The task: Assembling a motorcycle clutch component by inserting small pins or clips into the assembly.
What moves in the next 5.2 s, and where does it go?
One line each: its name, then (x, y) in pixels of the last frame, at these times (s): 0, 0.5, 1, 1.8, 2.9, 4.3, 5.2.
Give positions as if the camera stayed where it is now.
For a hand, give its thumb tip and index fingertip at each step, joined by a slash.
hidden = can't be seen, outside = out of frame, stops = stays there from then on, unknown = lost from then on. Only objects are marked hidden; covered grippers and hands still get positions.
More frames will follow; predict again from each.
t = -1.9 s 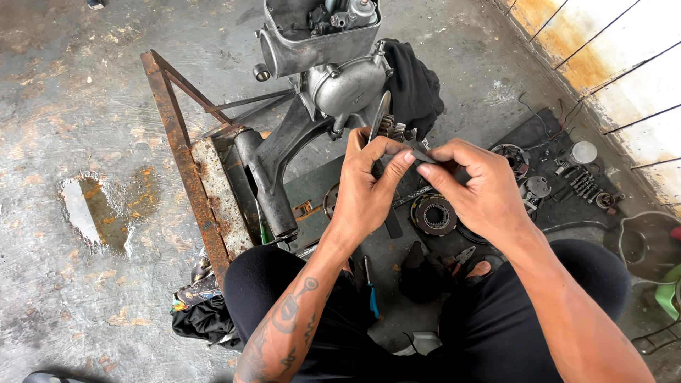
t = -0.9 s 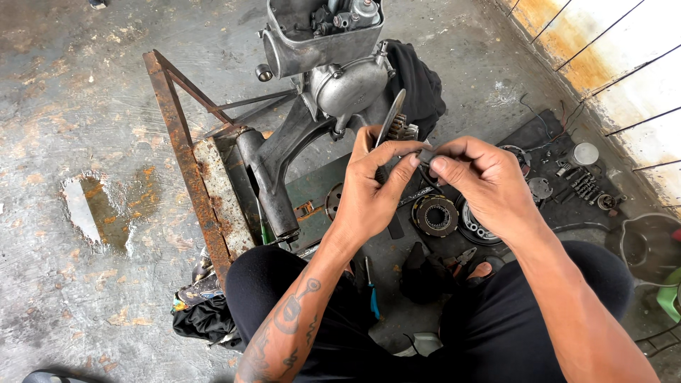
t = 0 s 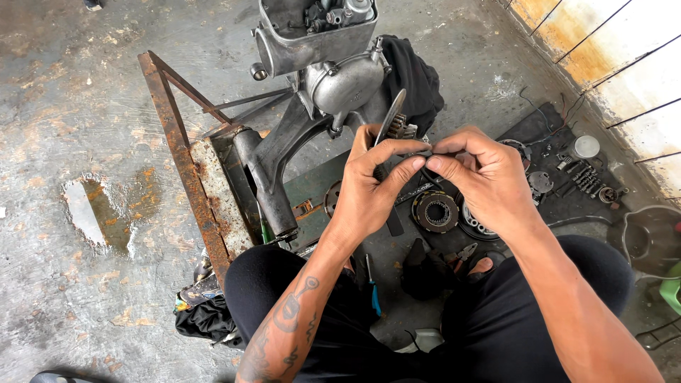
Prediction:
metal clutch gear with round plate: (395, 122) (393, 117) (398, 123) (416, 135) (419, 141) (421, 141) (427, 142)
small dark folded strip: (426, 154) (427, 159) (429, 155) (436, 141) (430, 149) (442, 142) (436, 150)
left hand: (419, 154)/(426, 139) (419, 154)/(416, 150) (422, 158)/(428, 151) (399, 164)/(415, 120) (414, 161)/(421, 140) (411, 159)/(419, 139) (418, 162)/(426, 142)
right hand: (431, 159)/(433, 154) (431, 163)/(429, 158) (432, 164)/(439, 136) (443, 141)/(443, 133) (433, 150)/(440, 149) (450, 146)/(455, 143) (440, 149)/(446, 148)

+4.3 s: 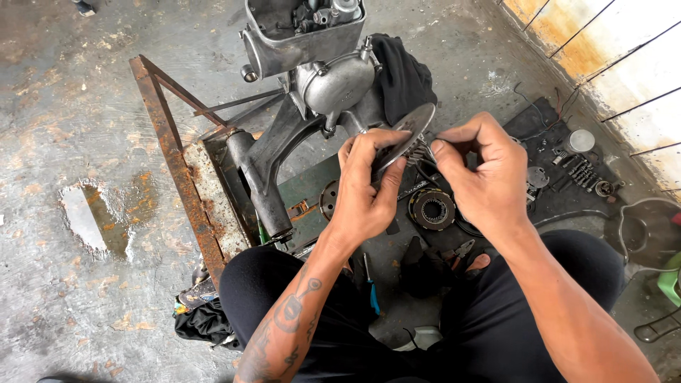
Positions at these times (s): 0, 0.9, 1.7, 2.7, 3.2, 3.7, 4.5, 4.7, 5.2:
metal clutch gear with round plate: (409, 138) (415, 139) (414, 140) (413, 143) (411, 141) (394, 138) (397, 136) (407, 139) (396, 134)
left hand: (400, 157)/(406, 136) (406, 160)/(414, 139) (406, 161)/(416, 142) (402, 155)/(407, 137) (405, 161)/(412, 143) (386, 150)/(380, 135) (391, 154)/(389, 139) (402, 158)/(400, 144) (382, 150)/(374, 141)
right hand: (440, 143)/(444, 140) (430, 147)/(435, 145) (425, 146)/(430, 145) (435, 149)/(438, 145) (427, 154)/(431, 150) (437, 146)/(441, 132) (443, 144)/(443, 140) (422, 150)/(423, 145) (440, 142)/(436, 132)

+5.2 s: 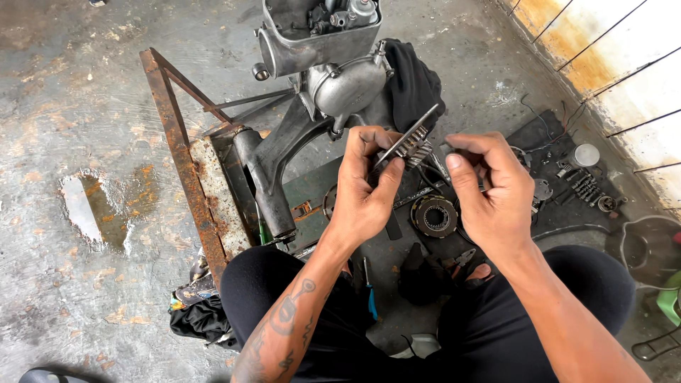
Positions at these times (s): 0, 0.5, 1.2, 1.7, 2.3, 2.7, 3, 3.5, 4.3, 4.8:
metal clutch gear with round plate: (410, 141) (385, 131) (393, 149) (394, 154) (399, 176) (395, 173) (399, 173) (408, 173) (396, 160) (379, 161)
small dark folded strip: (448, 150) (439, 161) (448, 161) (450, 160) (453, 162) (431, 175) (425, 176) (428, 178) (427, 171) (409, 180)
left hand: (395, 157)/(387, 147) (360, 133)/(369, 121) (396, 178)/(385, 140) (371, 160)/(401, 107) (372, 205)/(422, 134) (393, 212)/(420, 137) (402, 211)/(423, 137) (418, 208)/(433, 143) (379, 166)/(409, 112) (351, 142)/(385, 109)
right hand: (455, 152)/(450, 141) (446, 158)/(432, 156) (453, 159)/(440, 156) (455, 160)/(442, 156) (461, 162)/(456, 154) (438, 180)/(441, 169) (431, 176)/(434, 167) (426, 180)/(435, 176) (440, 172)/(434, 165) (415, 182)/(415, 173)

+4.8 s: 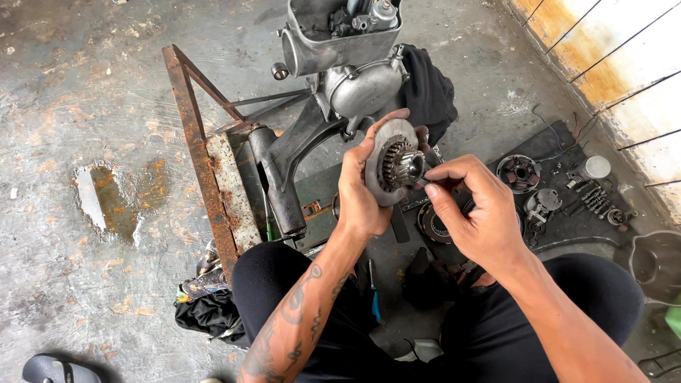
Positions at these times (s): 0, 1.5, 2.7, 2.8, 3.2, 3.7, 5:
metal clutch gear with round plate: (395, 162) (402, 163) (404, 167) (406, 167) (408, 167) (407, 161) (404, 161)
small dark folded strip: (425, 182) (409, 178) (407, 182) (409, 181) (411, 183) hidden (407, 178)
left hand: (369, 142)/(403, 111) (411, 145)/(404, 134) (413, 146)/(410, 132) (412, 146)/(408, 131) (417, 148)/(408, 131) (420, 153)/(403, 130) (412, 147)/(402, 127)
right hand: (430, 184)/(430, 174) (414, 177)/(416, 175) stops

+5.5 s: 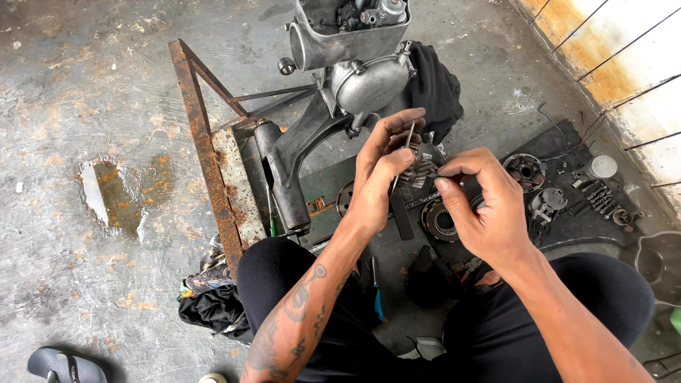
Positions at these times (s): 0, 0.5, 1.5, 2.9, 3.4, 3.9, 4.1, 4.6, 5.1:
metal clutch gear with round plate: (411, 164) (397, 161) (390, 164) (396, 163) stops
small dark folded strip: (435, 176) (431, 176) (420, 176) (415, 175) (416, 177) (412, 177) stops
left hand: (407, 151)/(418, 106) (384, 139)/(402, 109) (340, 126)/(374, 132) (375, 136)/(374, 132) (394, 144)/(375, 130) (385, 142)/(373, 127) (381, 140)/(370, 127) (380, 139)/(373, 127) (382, 140)/(376, 123)
right hand: (441, 177)/(442, 170) (438, 177)/(435, 168) (425, 175)/(429, 174) (419, 172)/(422, 173) (418, 175)/(427, 179) (418, 176)/(421, 172) (413, 184)/(416, 178) (414, 180)/(415, 172) (421, 183)/(415, 170)

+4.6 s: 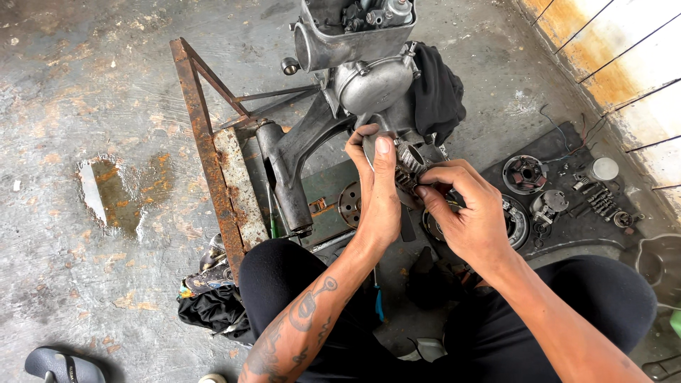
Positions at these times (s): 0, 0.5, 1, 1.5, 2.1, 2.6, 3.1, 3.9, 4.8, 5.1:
metal clutch gear with round plate: (402, 165) (406, 166) (401, 168) (395, 166) (397, 168) (398, 162) (393, 161) (394, 160) (427, 181) (424, 182)
small dark folded strip: (416, 185) (417, 185) (415, 184) (416, 180) (413, 183) (428, 190) (427, 187) (456, 167) (478, 176) (465, 188)
left hand: (386, 143)/(378, 129) (389, 143)/(382, 126) (379, 146)/(374, 130) (367, 138)/(374, 123) (358, 135)/(375, 126) (347, 127)/(401, 104) (329, 130)/(397, 101) (362, 139)/(393, 102) (400, 200)/(449, 146) (403, 196)/(444, 138)
right hand: (420, 184)/(420, 176) (426, 187)/(421, 173) (420, 184)/(422, 180) (419, 176)/(426, 185) (412, 179)/(422, 185) (435, 190)/(438, 188) (434, 190)/(438, 187) (467, 169)/(460, 158) (488, 178)/(485, 170) (475, 190)/(473, 184)

